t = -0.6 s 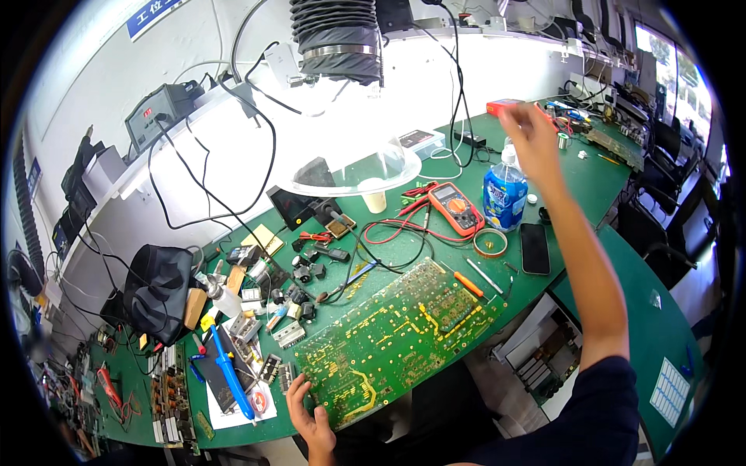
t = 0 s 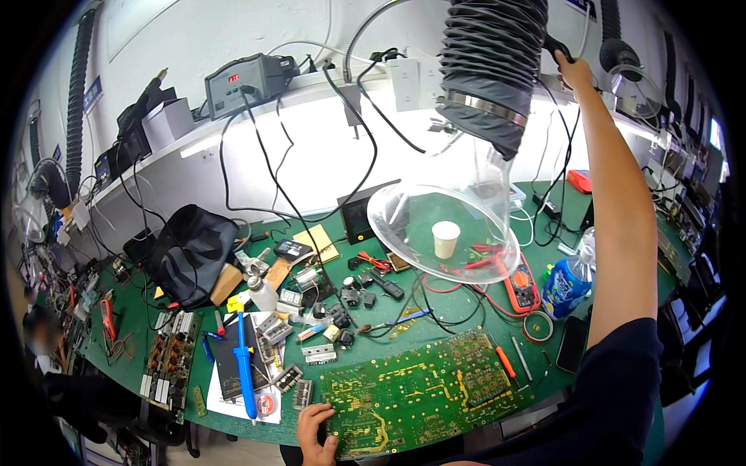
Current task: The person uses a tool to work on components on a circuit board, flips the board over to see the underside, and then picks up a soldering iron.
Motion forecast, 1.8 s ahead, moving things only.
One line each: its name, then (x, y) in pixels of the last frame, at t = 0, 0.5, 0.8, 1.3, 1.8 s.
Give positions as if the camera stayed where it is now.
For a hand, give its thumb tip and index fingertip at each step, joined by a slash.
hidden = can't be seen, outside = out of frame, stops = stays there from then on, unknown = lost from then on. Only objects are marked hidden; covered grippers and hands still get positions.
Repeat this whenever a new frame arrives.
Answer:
black hot air gun handpiece: (557, 49) (564, 29) (636, 93) (672, 312) (529, 414)
left hand: (336, 438)/(330, 413) (342, 439)/(335, 413) (342, 436)/(335, 411) (335, 438)/(316, 417) outside
right hand: (550, 50)/(556, 69) (570, 47)/(561, 50) (643, 117)/(630, 113) (639, 376)/(624, 347) outside/(520, 447)

